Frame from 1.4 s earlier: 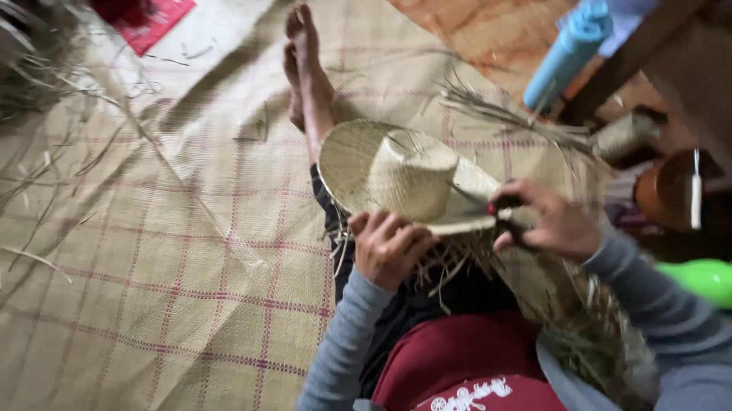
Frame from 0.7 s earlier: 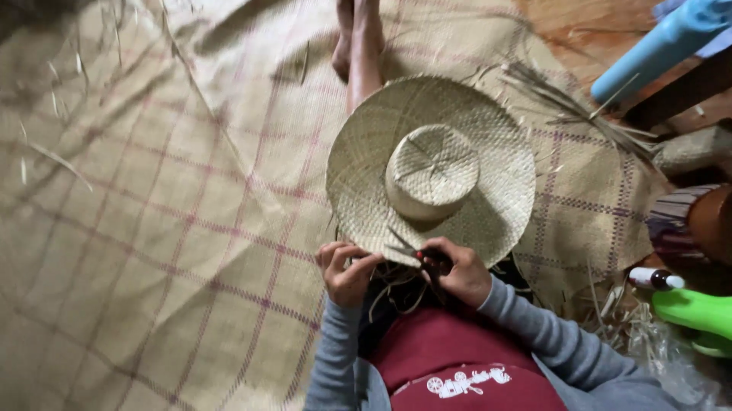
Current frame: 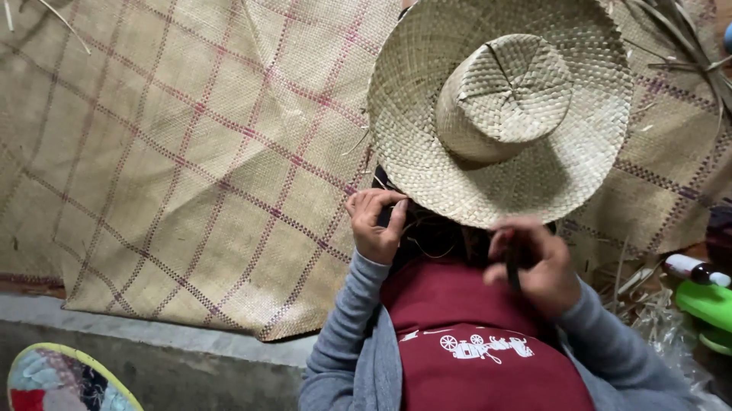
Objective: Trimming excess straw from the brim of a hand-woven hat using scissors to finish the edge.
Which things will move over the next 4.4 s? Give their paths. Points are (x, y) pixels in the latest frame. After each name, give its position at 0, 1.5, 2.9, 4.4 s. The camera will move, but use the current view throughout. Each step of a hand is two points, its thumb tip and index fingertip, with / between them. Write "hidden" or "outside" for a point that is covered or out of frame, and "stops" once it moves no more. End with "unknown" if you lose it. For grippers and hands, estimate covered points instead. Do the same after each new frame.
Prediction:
woven straw hat: (499, 108) (499, 108) (499, 108) (540, 84)
black-handled scissors with red pivot: (512, 257) (455, 246) (451, 262) (667, 148)
left hand: (407, 199)/(403, 197) (404, 209)/(401, 210) (365, 196)/(364, 193) (455, 169)/(413, 142)
right hand: (478, 278)/(494, 225) (458, 276)/(462, 259) (469, 305)/(460, 255) (618, 162)/(651, 144)

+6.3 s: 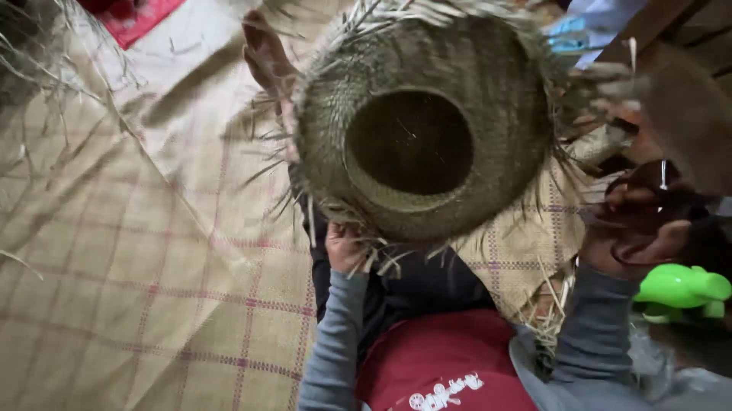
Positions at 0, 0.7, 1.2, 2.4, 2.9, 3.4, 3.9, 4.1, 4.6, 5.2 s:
woven straw hat: (421, 128) (412, 193) (411, 183) (400, 199) (382, 193) (381, 183) (378, 185) (382, 183) (393, 185) (396, 185)
black-handled scissors with red pivot: hidden (478, 207) (506, 202) (478, 266) (545, 267) (433, 250) (414, 261) (417, 262) (432, 269) (438, 273)
left hand: (352, 220)/(344, 210) (365, 231)/(364, 221) (362, 229)/(360, 215) (407, 233)/(400, 223) (378, 207)/(374, 195) (380, 245)/(355, 216) (382, 236)/(356, 209) (379, 233)/(356, 210) (367, 212)/(360, 204) (373, 216)/(372, 220)
right hand: (678, 224)/(648, 191) (455, 234)/(467, 207) (477, 228)/(491, 202) (490, 306)/(498, 263) (522, 288)/(533, 240) (415, 260)/(425, 235) (392, 270)/(412, 242) (400, 273)/(412, 246) (429, 273)/(425, 251) (435, 283)/(429, 256)

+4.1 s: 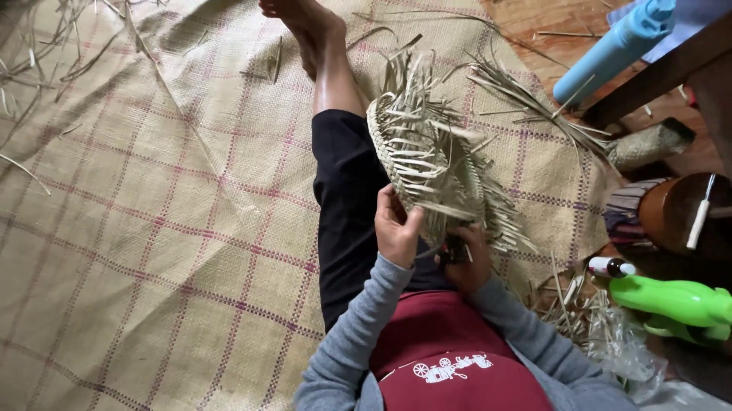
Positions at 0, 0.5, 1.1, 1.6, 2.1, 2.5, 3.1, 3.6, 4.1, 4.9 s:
woven straw hat: (435, 160) (444, 165) (448, 166) (444, 169) (447, 162) (441, 173) (422, 180) (435, 167) (481, 175) (257, 264)
black-handled scissors with red pivot: (451, 247) (462, 256) (467, 261) (467, 262) (483, 250) (492, 244) (544, 218) (546, 266) (541, 258) (426, 286)
left hand: (423, 210)/(405, 183) (414, 187)/(408, 177) (420, 192)/(418, 196) (409, 180)/(399, 173) (374, 169)/(398, 172) (415, 216)/(410, 203) (337, 181)/(339, 179) (388, 183)/(382, 175) (471, 197)/(463, 184) (333, 286)/(302, 270)
right hand: (429, 254)/(449, 230) (456, 260)/(460, 238) (462, 270)/(462, 243) (464, 267)/(468, 244) (474, 249)/(481, 233) (477, 256)/(491, 228) (518, 238)/(553, 208) (513, 276)/(547, 227) (537, 301)/(556, 262) (446, 335)/(430, 287)

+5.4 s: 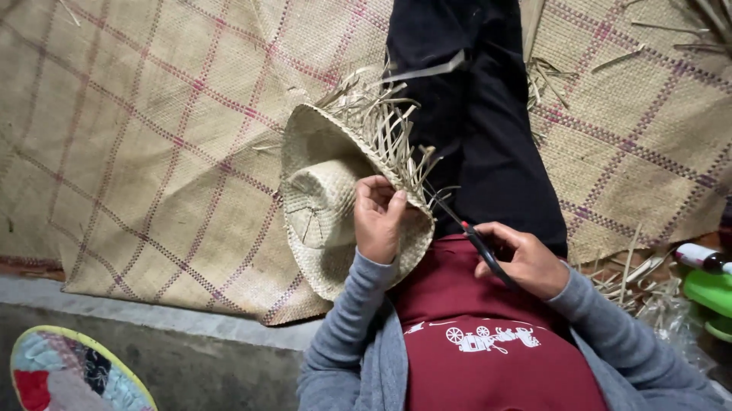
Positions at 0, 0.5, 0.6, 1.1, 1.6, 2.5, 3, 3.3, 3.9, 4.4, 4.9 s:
woven straw hat: (349, 196) (344, 184) (347, 186) (351, 182) (346, 172) (339, 145) (352, 143) (352, 143) (350, 147) (340, 158) (348, 162)
black-handled scissors with red pivot: (468, 229) (462, 153) (458, 139) (470, 169) (479, 217) (485, 213) (486, 219) (485, 221) (485, 224) (488, 229) (493, 236)
left hand: (400, 190)/(385, 181) (423, 192)/(410, 179) (425, 192)/(412, 177) (414, 201)/(410, 204) (413, 185)/(407, 188) (447, 177)/(441, 181) (442, 177)/(440, 183) (441, 179)/(439, 184) (440, 181)/(438, 187) (444, 190)/(441, 193) (448, 195)/(444, 199)
right hand: (474, 277)/(470, 240) (428, 192)/(445, 157) (424, 174)/(440, 147) (454, 213)/(463, 177) (482, 259)/(485, 221) (483, 251)/(494, 218) (485, 257)/(493, 225) (487, 258)/(493, 229) (485, 262)/(490, 231) (485, 266)/(494, 236) (493, 276)/(497, 244)

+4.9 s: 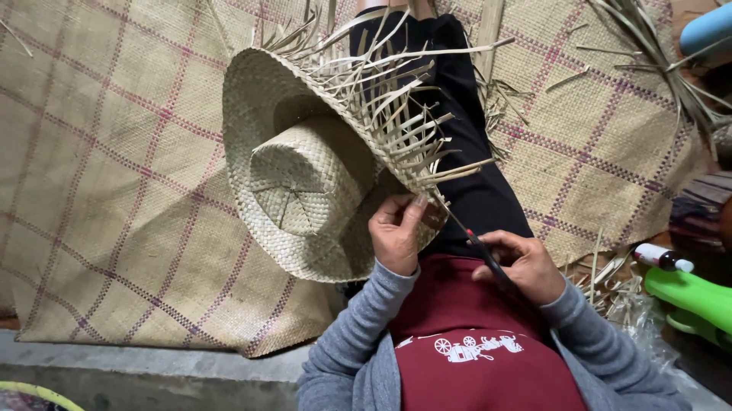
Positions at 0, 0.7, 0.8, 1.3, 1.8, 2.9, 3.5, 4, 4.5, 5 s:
black-handled scissors with red pivot: (472, 237) (453, 240) (441, 247) (467, 242) (480, 244) (472, 226) (466, 231) (465, 229) (466, 230) (474, 226)
left hand: (425, 198)/(422, 202) (399, 210)/(397, 216) (383, 219)/(381, 225) (413, 213)/(411, 214) (425, 217)/(420, 215) (417, 175)/(419, 208) (415, 180)/(422, 215) (409, 182)/(422, 214) (408, 184)/(430, 209) (418, 181)/(436, 207)
right hand: (476, 277)/(477, 245) (460, 280)/(459, 247) (450, 286)/(448, 253) (473, 293)/(469, 248) (477, 290)/(484, 247) (465, 272)/(474, 227) (464, 270)/(476, 237) stops

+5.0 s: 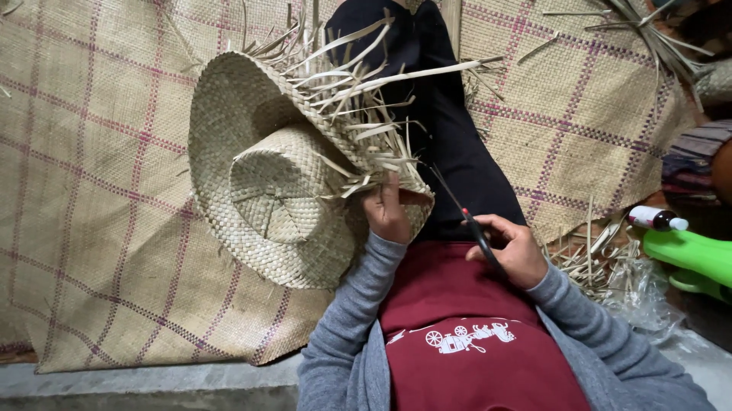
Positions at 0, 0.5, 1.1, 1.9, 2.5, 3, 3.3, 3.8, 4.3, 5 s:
black-handled scissors with red pivot: (467, 215) (459, 222) (451, 220) (455, 221) (455, 217) (457, 218) (456, 217) (452, 217) (452, 217) (461, 221)
left hand: (400, 176)/(422, 200) (392, 176)/(401, 186) (410, 177)/(407, 181) (413, 170)/(409, 179) (410, 175)/(410, 189) stops

